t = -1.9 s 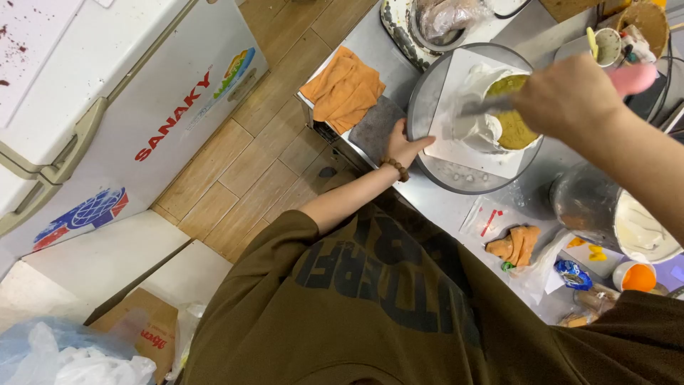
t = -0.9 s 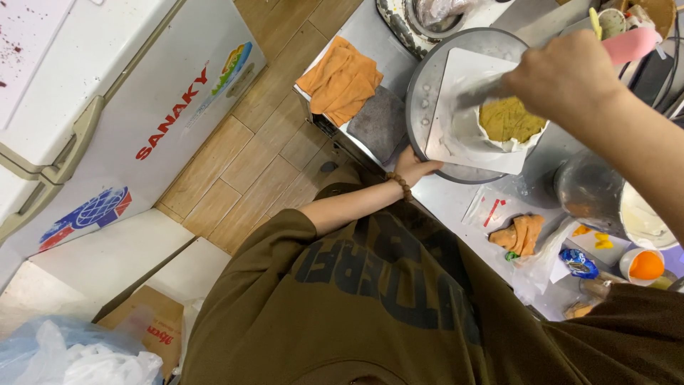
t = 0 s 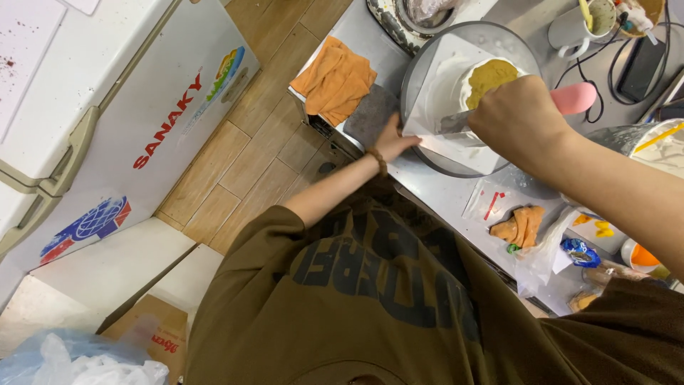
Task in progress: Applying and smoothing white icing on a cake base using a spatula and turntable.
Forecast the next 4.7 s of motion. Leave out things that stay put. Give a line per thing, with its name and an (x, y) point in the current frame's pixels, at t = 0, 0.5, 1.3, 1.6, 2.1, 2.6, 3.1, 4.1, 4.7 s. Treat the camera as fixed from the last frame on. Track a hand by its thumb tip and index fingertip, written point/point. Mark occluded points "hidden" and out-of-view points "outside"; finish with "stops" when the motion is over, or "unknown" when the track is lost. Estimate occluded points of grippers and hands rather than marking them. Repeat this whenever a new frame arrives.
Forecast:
pink-handled icing spatula: (511, 111) (516, 107) (528, 120) (528, 128) (518, 123) (563, 140) (517, 124) (599, 279) outside
round grey cake turntable: (471, 99) (469, 104) (468, 99) (469, 97) (467, 99) (461, 101) (466, 100) (455, 90) (452, 99)
round iced cake on white square board: (483, 93) (486, 86) (500, 97) (495, 100) (482, 89) (490, 81) (491, 82) (490, 74) (494, 86)
left hand: (423, 140)/(410, 115) (424, 132)/(413, 115) (393, 84)/(391, 81) (388, 99)/(404, 110) (370, 85)/(401, 103) (380, 87)/(395, 98) (398, 96)/(401, 99) (403, 107)/(380, 107) (404, 115)/(380, 105)
right hand: (506, 122)/(510, 130) (510, 117)/(514, 125) (525, 130)/(526, 136) (526, 139)/(527, 147) (519, 135)/(520, 139) (551, 145)/(544, 141) (510, 164)/(521, 148) (567, 305)/(582, 297) outside

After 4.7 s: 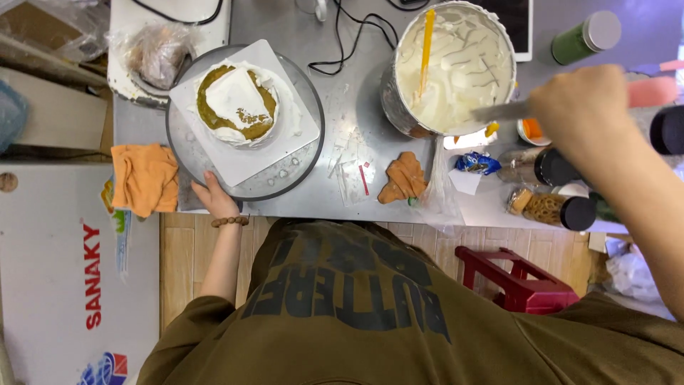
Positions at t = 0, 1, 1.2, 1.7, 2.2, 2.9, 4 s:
pink-handled icing spatula: (556, 105) (462, 76) (509, 64) (485, 66) (510, 62) (307, 117) (334, 138)
round grey cake turntable: (245, 123) (241, 126) (239, 127) (246, 127) (247, 128) (252, 124) (224, 128)
left hand: (205, 173)/(193, 174) (204, 173)/(194, 169) (202, 174)/(190, 176) (204, 173)/(193, 171) (206, 176)/(194, 175) (208, 176)/(202, 172) (220, 106)/(206, 110)
right hand: (567, 101)/(569, 111) (463, 73)/(462, 74) (505, 64)/(503, 61) (477, 71)/(477, 74) (506, 64)/(505, 61) (338, 138)/(314, 124) (344, 171)/(346, 153)

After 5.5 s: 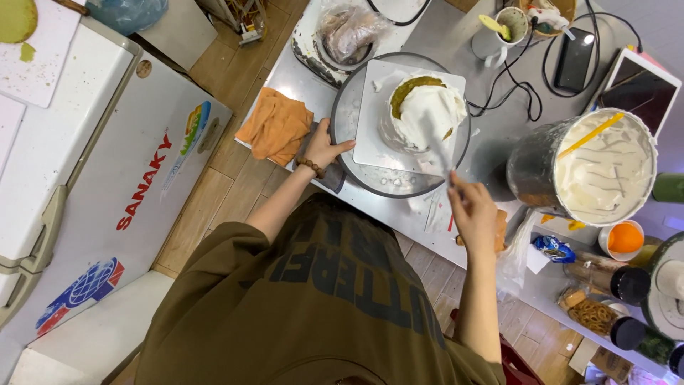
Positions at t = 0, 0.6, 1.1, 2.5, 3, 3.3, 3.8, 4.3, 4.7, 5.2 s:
pink-handled icing spatula: (447, 166) (454, 163) (467, 154) (471, 134) (481, 140) (454, 115) (459, 137) (466, 89) (479, 115) (455, 146)
round grey cake turntable: (401, 125) (400, 126) (399, 127) (392, 124) (394, 128) (392, 129) (390, 129) (388, 130) stops
round iced cake on white square board: (423, 112) (424, 114) (419, 115) (399, 123) (398, 121) (396, 119) (398, 110) (411, 112) (409, 122) (404, 122)
left hand: (354, 143)/(336, 118) (355, 146)/(338, 122) (357, 148)/(337, 124) (296, 113)/(331, 122) (285, 112)/(321, 115) (286, 96)/(319, 95) (289, 117)/(323, 129) (283, 114)/(320, 118) (279, 102)/(316, 107) (279, 101)/(315, 107)
right hand: (454, 190)/(458, 173) (461, 179)/(462, 164) (466, 179)/(473, 163) (480, 157)/(477, 140) (486, 163)/(483, 147) (467, 138)/(464, 118) (469, 150)/(465, 133) (485, 114)/(482, 97) (500, 126)/(487, 125) (475, 166)/(477, 147)

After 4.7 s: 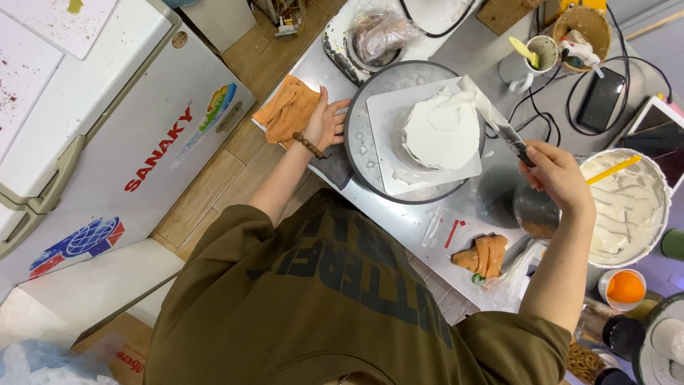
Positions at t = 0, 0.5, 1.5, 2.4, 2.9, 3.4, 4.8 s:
pink-handled icing spatula: (511, 137) (481, 162) (475, 164) (469, 179) (448, 166) (442, 176) (569, 289)
round iced cake on white square board: (439, 133) (435, 131) (424, 106) (436, 128) (421, 110) (435, 121) (435, 116)
left hand: (319, 86)/(351, 100) (320, 85)/(351, 100) (320, 108)/(353, 139) (321, 105)/(358, 134) (314, 106)/(358, 133) (301, 94)/(348, 110) (375, 130)/(372, 123)
right hand: (530, 151)/(517, 148) (498, 185)/(503, 167) (471, 191)/(481, 177) (463, 204)/(473, 193) (444, 192)/(456, 180) (441, 201)/(453, 189) (541, 309)/(558, 302)

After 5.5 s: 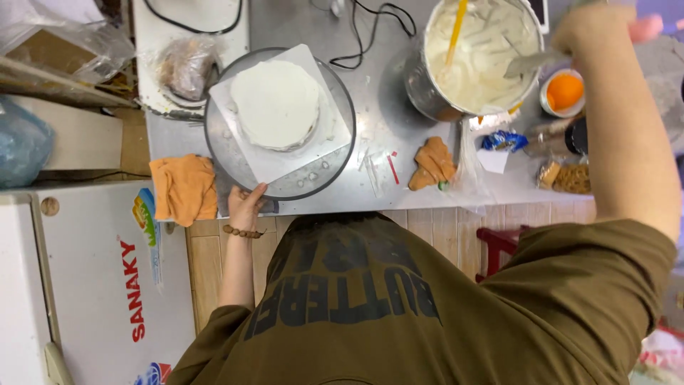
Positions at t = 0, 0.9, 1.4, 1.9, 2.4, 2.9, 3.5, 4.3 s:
pink-handled icing spatula: (572, 50) (424, 86) (277, 122) (236, 99) (245, 92) (243, 108) (266, 123) (225, 139)
round grey cake turntable: (280, 124) (299, 123) (290, 121) (291, 125) (284, 124) (284, 124) (287, 122) (281, 124)
round iced cake on white square board: (276, 106) (308, 102) (309, 109) (316, 116) (307, 114) (305, 115) (307, 114) (300, 121)
left hand: (261, 185)/(250, 184) (264, 173)/(248, 157) (289, 184)/(285, 172) (274, 178)/(273, 170) (287, 182)/(291, 177) (282, 181)/(286, 176) (276, 177)/(277, 171) (282, 183)/(277, 171)

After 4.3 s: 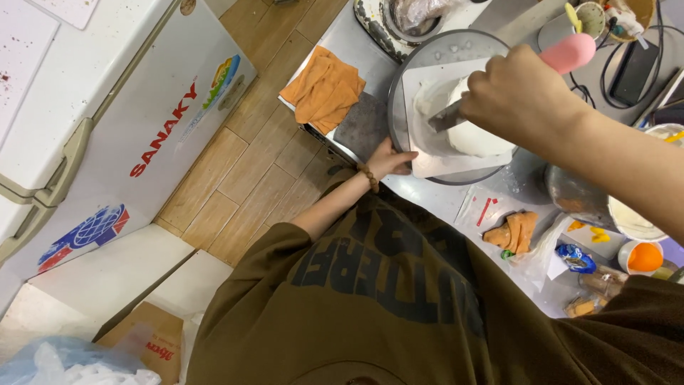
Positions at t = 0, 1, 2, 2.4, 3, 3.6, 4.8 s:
pink-handled icing spatula: (504, 89) (496, 71) (527, 59) (539, 78) (510, 48) (518, 63) (515, 82)
round iced cake on white square board: (476, 118) (470, 114) (478, 98) (481, 99) (479, 97) (485, 98) (488, 104)
left hand: (415, 152)/(407, 138) (404, 123)/(391, 118) (407, 127)/(401, 123) (401, 117)/(394, 114) (402, 129)/(397, 129) (429, 149)/(411, 130) (430, 159)/(424, 146)
right hand: (489, 103)/(496, 104) (484, 93)/(488, 96) (522, 70)/(528, 75) (525, 84)/(520, 85) (496, 57)/(501, 64) (509, 70)/(514, 77) (501, 104)/(508, 105)

